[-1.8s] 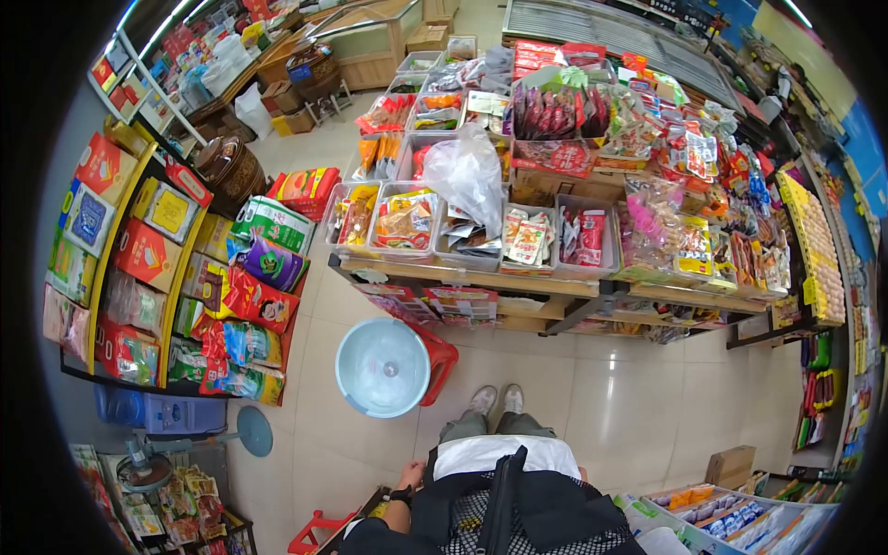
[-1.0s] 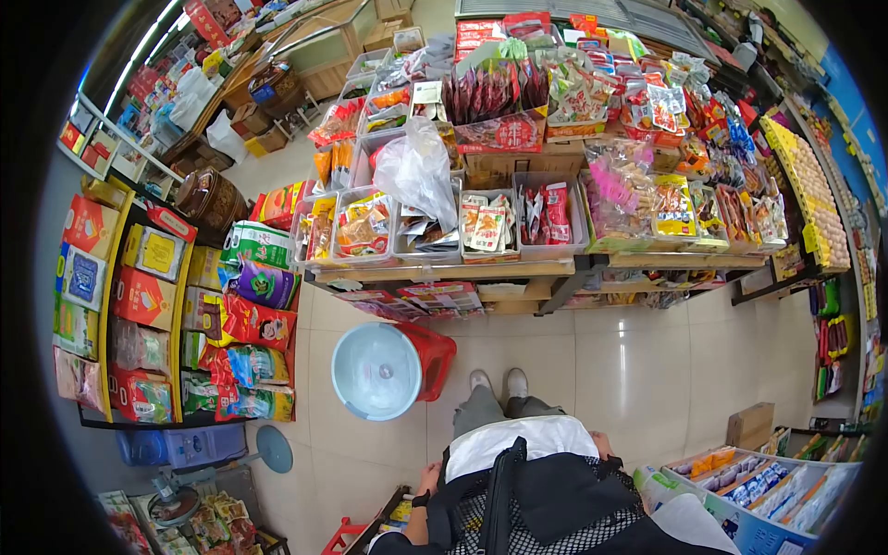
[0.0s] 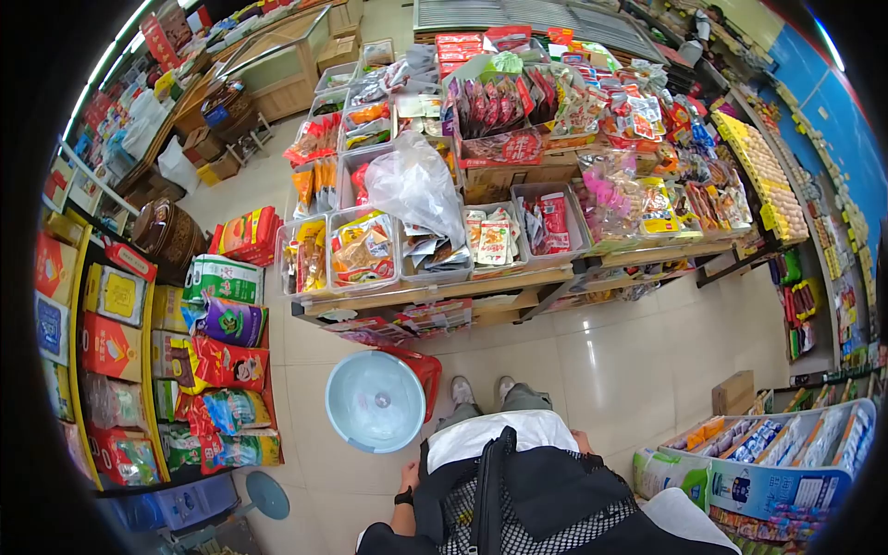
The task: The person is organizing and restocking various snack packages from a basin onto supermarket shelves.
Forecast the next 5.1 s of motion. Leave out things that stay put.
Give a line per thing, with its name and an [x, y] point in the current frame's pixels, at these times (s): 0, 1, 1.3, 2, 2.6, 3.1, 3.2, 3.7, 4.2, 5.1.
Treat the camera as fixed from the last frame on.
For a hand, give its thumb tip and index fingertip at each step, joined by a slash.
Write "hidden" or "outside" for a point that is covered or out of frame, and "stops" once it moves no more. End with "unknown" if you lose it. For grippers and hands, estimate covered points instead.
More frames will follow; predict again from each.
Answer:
translucent plastic bag: [413, 185] [413, 185] [413, 185] [413, 185] [410, 182] [372, 149] [363, 204] [371, 337] [387, 367] [367, 350]
left hand: [418, 459]/[422, 460] [447, 441]/[449, 444] [462, 439]/[463, 443] [445, 452]/[448, 450] [420, 458]/[424, 458] [415, 425]/[419, 423] [394, 414]/[397, 410] [311, 375]/[306, 370] [355, 387]/[343, 381] [356, 365]/[360, 364]
right hand: [563, 432]/[561, 432] [589, 433]/[589, 433] [613, 420]/[606, 423] [578, 346]/[575, 337] [438, 237]/[435, 216] [408, 173]/[396, 163] [419, 211]/[415, 217] [446, 285]/[432, 271] [398, 350]/[380, 342] [374, 351]/[366, 347]

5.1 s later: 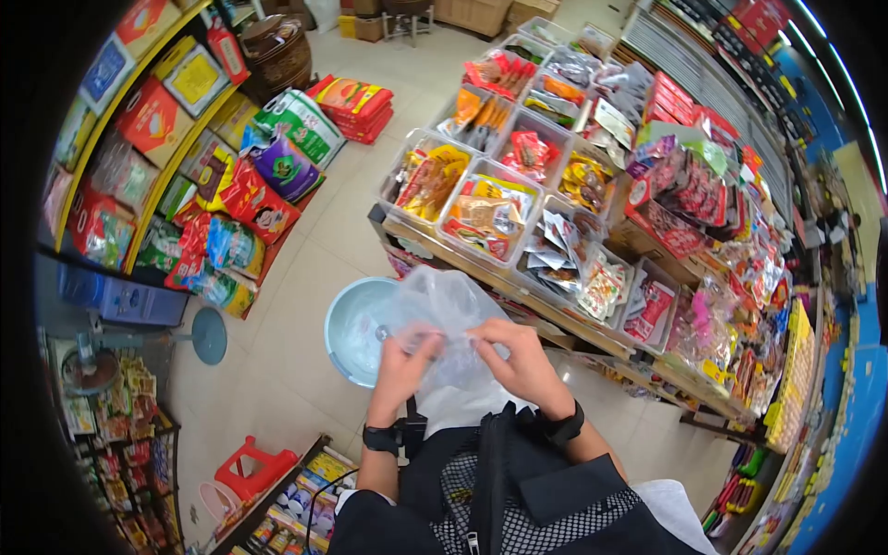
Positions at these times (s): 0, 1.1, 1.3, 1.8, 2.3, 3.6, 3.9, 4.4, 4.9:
translucent plastic bag: [444, 319] [422, 363] [435, 356] [489, 315] [488, 300] [438, 362] [425, 363] [428, 370] [463, 313]
bunch of silver snack packets: [556, 239] [556, 235] [572, 229] [607, 252] [539, 323] [445, 359] [433, 364] [450, 344] [466, 324]
bunch of silver snack packets: hidden [566, 261] [566, 261] [566, 261] [566, 261] [555, 240] [553, 239] [580, 246] [551, 336]
left hand: [438, 339]/[440, 337] [409, 380]/[402, 372] [426, 374]/[419, 365] [489, 309]/[483, 309] [542, 294]/[536, 292] [387, 367]/[386, 376] [371, 374]/[373, 381] [380, 362]/[383, 368] [440, 302]/[447, 312]
right hand: [478, 347]/[470, 336] [561, 258]/[571, 223] [578, 245]/[588, 219] [626, 257]/[628, 236] [560, 335]/[549, 290] [537, 269]/[552, 226] [533, 263]/[545, 234] [581, 243]/[586, 236] [591, 339]/[571, 316]

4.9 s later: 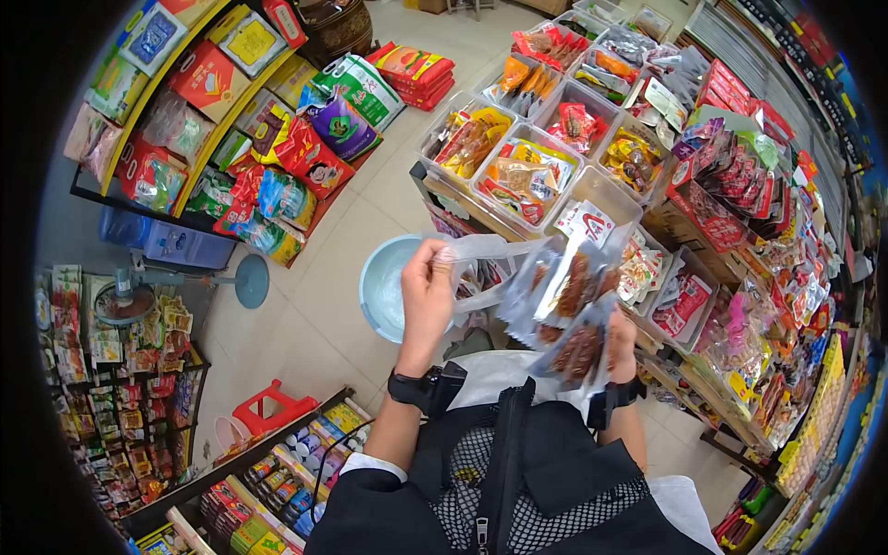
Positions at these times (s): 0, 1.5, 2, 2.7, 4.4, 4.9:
translucent plastic bag: [483, 271] [461, 310] [428, 315] [390, 415] hidden hidden
bunch of silver snack packets: [479, 277] hidden [421, 321] [403, 410] hidden hidden
left hand: [448, 247]/[456, 259] [453, 311]/[460, 316] [380, 303]/[389, 307] [332, 415]/[340, 417] unknown
right hand: [606, 314]/[592, 289] [470, 329]/[458, 314] [520, 348]/[515, 332] [538, 369]/[538, 363] unknown

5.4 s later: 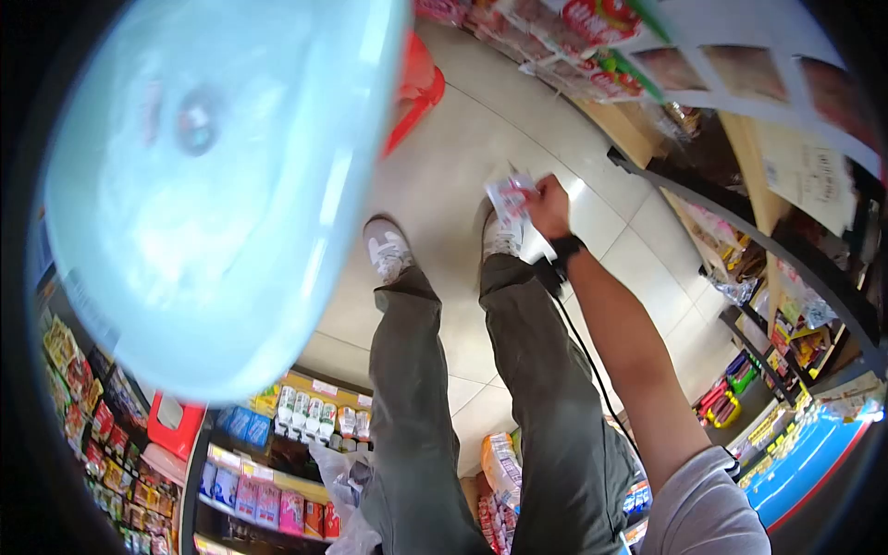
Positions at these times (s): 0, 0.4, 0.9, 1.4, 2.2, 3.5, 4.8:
translucent plastic bag: [347, 493] outside hidden hidden hidden hidden hidden
white and red snack packet: [511, 197] [605, 440] hidden hidden hidden hidden hidden
left hand: outside/[339, 552] outside unknown
right hand: [527, 190]/[537, 185] [640, 404]/[640, 392] unknown

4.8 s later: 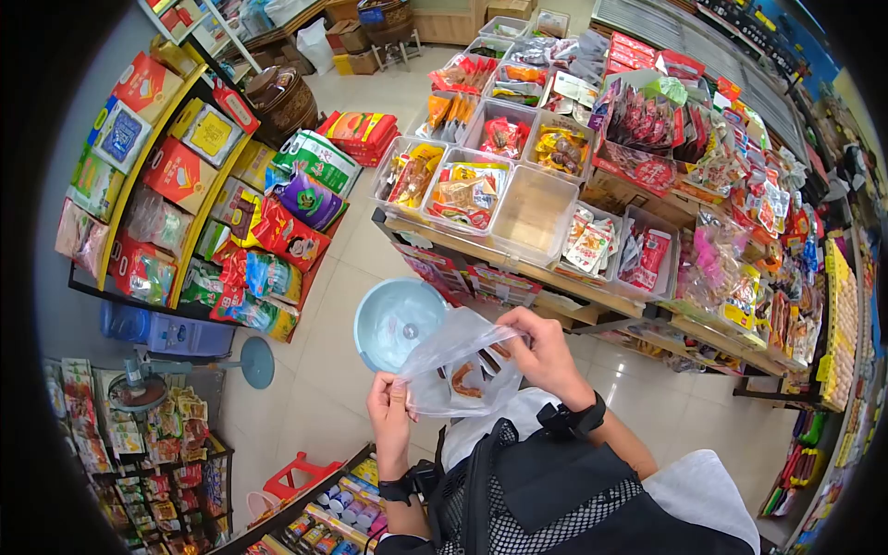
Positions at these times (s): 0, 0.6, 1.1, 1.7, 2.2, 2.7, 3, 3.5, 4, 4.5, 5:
translucent plastic bag: [459, 368] [501, 336] [503, 327] [480, 336] [453, 330] [439, 323] [459, 317] [465, 307] [429, 337] [419, 324] [406, 330]
bunch of silver snack packets: hidden hidden hidden hidden [430, 288] [449, 280] [441, 274] [415, 303] [396, 325] [381, 342] [392, 335]
small stack of white and silver snack packets: [469, 377] [509, 338] [488, 330] [466, 322] [538, 206] [526, 230] stops
left hand: [398, 377]/[407, 386] [465, 331]/[464, 341] [504, 335]/[500, 346] [425, 313]/[426, 323] [393, 292]/[397, 304] [408, 304]/[412, 313] [414, 290]/[418, 300] [429, 295]/[431, 305] [382, 342]/[386, 347] [344, 349]/[349, 353] [358, 353]/[362, 354]
right hand: [507, 334]/[503, 330] [570, 296]/[565, 286] [484, 357]/[489, 341] [471, 334]/[466, 294] [539, 213]/[542, 188] [526, 221]/[521, 198] [479, 241]/[469, 239] [446, 315]/[447, 306] [418, 354]/[415, 346] [391, 343]/[388, 325] [398, 328]/[400, 322]

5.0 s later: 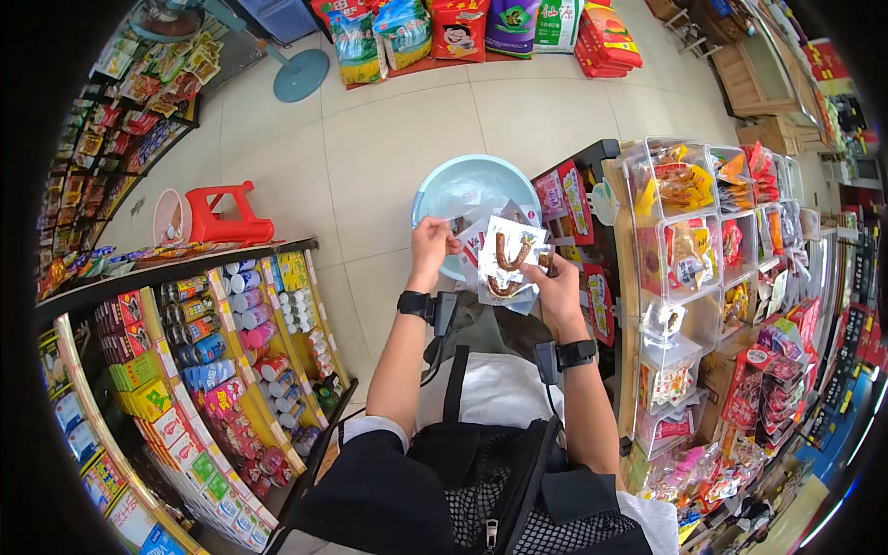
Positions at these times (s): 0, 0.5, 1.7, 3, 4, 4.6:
bunch of silver snack packets: [508, 259] [524, 253] [702, 335] [714, 338] [707, 335] [707, 329]
left hand: [448, 222]/[448, 227] [441, 227]/[441, 227] [704, 331]/[708, 315] [684, 341]/[719, 326] [675, 344]/[700, 336] [676, 342]/[702, 331]
right hand: [525, 266]/[528, 260] [544, 266]/[546, 253] [694, 353]/[702, 347] [690, 359]/[709, 344] [691, 358]/[706, 345] [690, 344]/[705, 335]

